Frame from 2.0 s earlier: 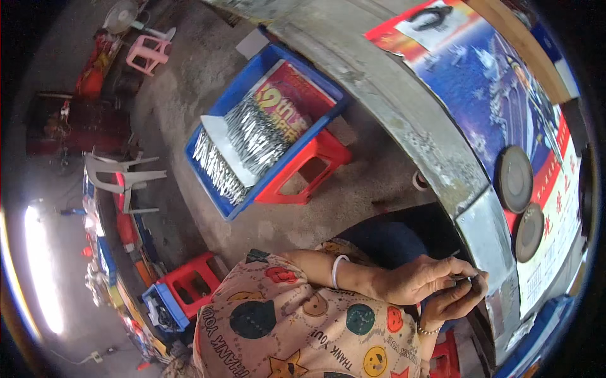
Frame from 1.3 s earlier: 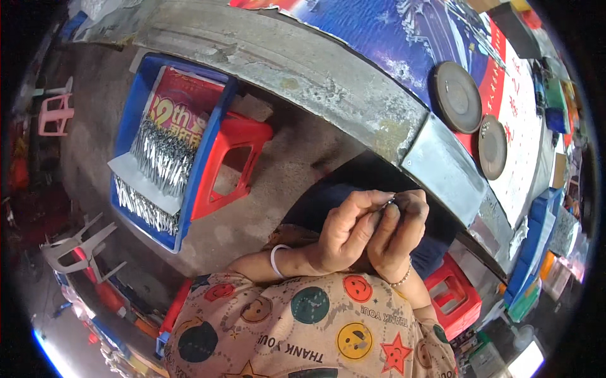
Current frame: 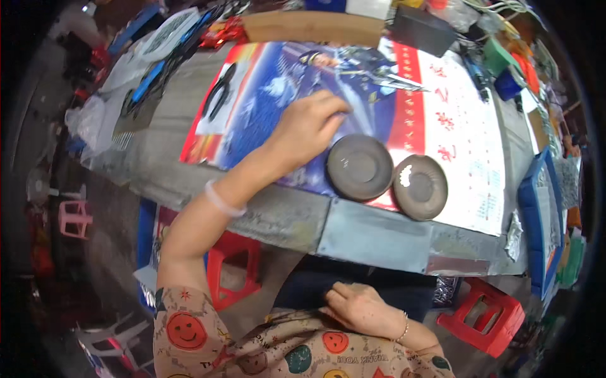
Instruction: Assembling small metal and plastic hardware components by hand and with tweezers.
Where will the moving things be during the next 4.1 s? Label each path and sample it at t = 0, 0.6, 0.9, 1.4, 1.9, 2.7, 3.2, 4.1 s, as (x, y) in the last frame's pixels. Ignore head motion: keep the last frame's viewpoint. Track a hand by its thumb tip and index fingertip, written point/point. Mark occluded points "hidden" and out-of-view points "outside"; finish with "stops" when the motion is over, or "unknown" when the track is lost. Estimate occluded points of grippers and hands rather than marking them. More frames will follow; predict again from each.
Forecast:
bunch of silver metal tweezers: (398, 83) (408, 98) (402, 122) (392, 116) stops
silver metal tweezers: hidden hidden hidden (396, 86) (326, 263) (339, 285) (341, 279) (351, 261)
left hand: (338, 121)/(342, 112) (397, 99)/(403, 89) (391, 120)/(391, 111) (393, 87)/(391, 82) (319, 271)/(327, 260) (331, 291)/(339, 281) (334, 284)/(341, 275) (338, 269)/(344, 260)
right hand: (325, 311)/(337, 303) (363, 308)/(367, 298) (358, 310)/(364, 302) (385, 306)/(392, 294) (407, 186)/(411, 179) (358, 162)/(355, 157) (365, 157)/(359, 147) (355, 258)/(361, 257)

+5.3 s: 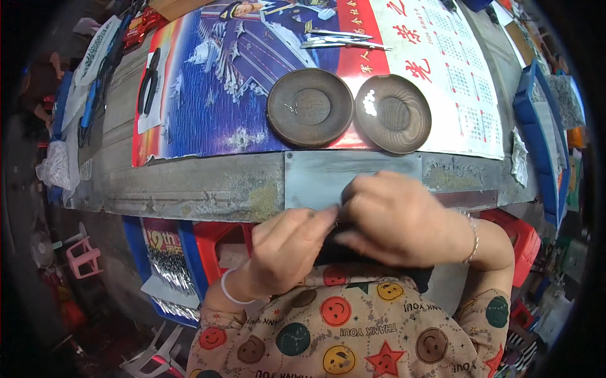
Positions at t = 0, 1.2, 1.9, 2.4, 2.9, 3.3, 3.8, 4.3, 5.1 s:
silver metal tweezers: (337, 221) (346, 216) (373, 218) (377, 212) (385, 225) (386, 229) (369, 232) (383, 281) (514, 327)
left hand: (320, 226)/(329, 212) (342, 225)/(350, 206) (367, 229)/(374, 210) (368, 230)/(372, 207) (374, 247)/(380, 227) (374, 247)/(382, 230) (363, 253)/(366, 223) (366, 295)/(377, 279) (507, 334)/(517, 323)
right hand: (352, 235)/(359, 216) (399, 191)/(392, 169) (388, 214)/(399, 204) (372, 222)/(390, 213) (383, 231)/(393, 223) (378, 233)/(391, 227) (407, 196)/(417, 195) (454, 195)/(458, 165) (257, 313)/(225, 273)

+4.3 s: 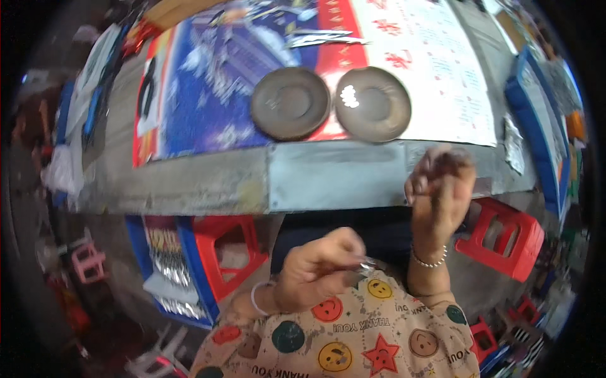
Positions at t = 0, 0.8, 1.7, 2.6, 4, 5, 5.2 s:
silver metal tweezers: (365, 267) (510, 325) (510, 283) (502, 276) (352, 217) (315, 160) (305, 159)
left hand: (348, 282)/(356, 264) (502, 332)/(513, 321) (505, 296)/(512, 284) (499, 285)/(506, 278) (339, 225)/(350, 210) (291, 175)/(313, 159) (282, 169)/(304, 158)
right hand: (439, 181)/(444, 152) (244, 298)/(217, 260) (272, 310)/(231, 262) (313, 240)/(305, 226) (414, 211)/(431, 192) (321, 240)/(329, 234) (327, 236)/(332, 228)

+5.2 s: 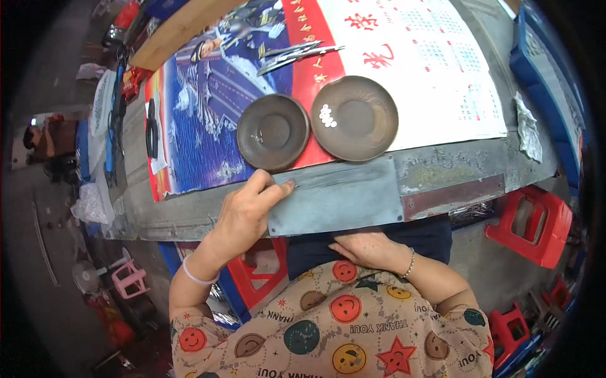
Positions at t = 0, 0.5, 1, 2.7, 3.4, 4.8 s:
silver metal tweezers: (294, 186) (304, 182) (316, 246) (330, 256) (323, 254) hidden
left hand: (273, 198)/(292, 185) (285, 197)/(302, 184) (303, 264)/(308, 236) (331, 267)/(324, 239) (320, 271)/(313, 260) (198, 279)/(194, 275)
right hand: (335, 248)/(340, 240) (333, 268)/(338, 258) (321, 257)/(326, 247) (334, 250)/(336, 247) (320, 260)/(325, 253) (310, 254)/(319, 250)

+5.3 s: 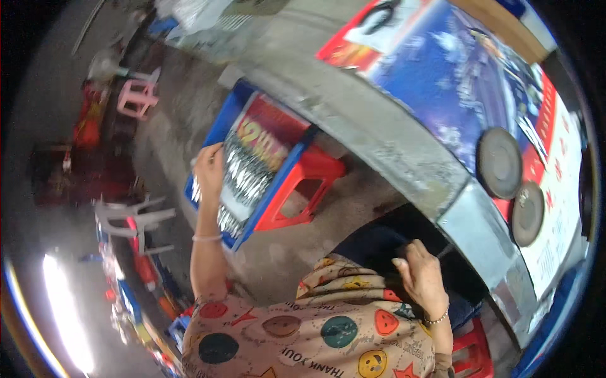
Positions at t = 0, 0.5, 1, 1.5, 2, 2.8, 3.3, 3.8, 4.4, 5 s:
silver metal tweezers: hidden hidden (530, 122) (526, 89) (502, 124) (424, 205) (443, 240) (469, 261) (475, 293) (463, 278)
left hand: (217, 152)/(218, 145) (527, 130)/(531, 128) (528, 118)/(522, 113) (523, 93)/(519, 86) (533, 135)/(527, 130) (413, 208)/(423, 200) (432, 242)/(442, 236) (461, 262)/(468, 257) (459, 288)/(470, 281) (451, 280)/(460, 272)
right hand: (395, 262)/(409, 260) (397, 269)/(407, 265) (415, 270)/(417, 264) (398, 278)/(408, 271) (400, 279)/(409, 272) (486, 153)/(493, 149) (510, 180)/(512, 177) (505, 248)/(508, 245) (485, 288)/(489, 275) (470, 287)/(475, 274)

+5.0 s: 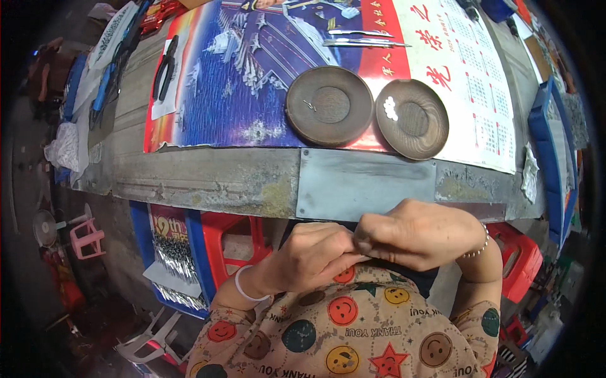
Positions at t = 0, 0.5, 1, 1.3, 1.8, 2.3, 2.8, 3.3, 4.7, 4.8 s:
silver metal tweezers: (365, 253) (364, 218) (358, 223) (356, 222) (377, 204) (395, 236) (386, 223) (390, 224) (396, 214) (397, 215)
left hand: (359, 258)/(356, 249) (347, 233)/(354, 219) (350, 227)/(357, 214) (346, 230)/(355, 218) (365, 219)/(378, 193) (380, 249)/(392, 233) (376, 240)/(382, 224) (382, 244)/(390, 225) (385, 231)/(397, 207) (384, 231)/(396, 208)
right hand: (377, 259)/(373, 244) (377, 229)/(368, 200) (405, 127)/(410, 117) (407, 123)/(415, 118) (386, 228)/(391, 213) (398, 239)/(402, 229) (383, 227)/(397, 219) (383, 224)/(395, 226) (397, 225)/(407, 217) (397, 226)/(406, 218)

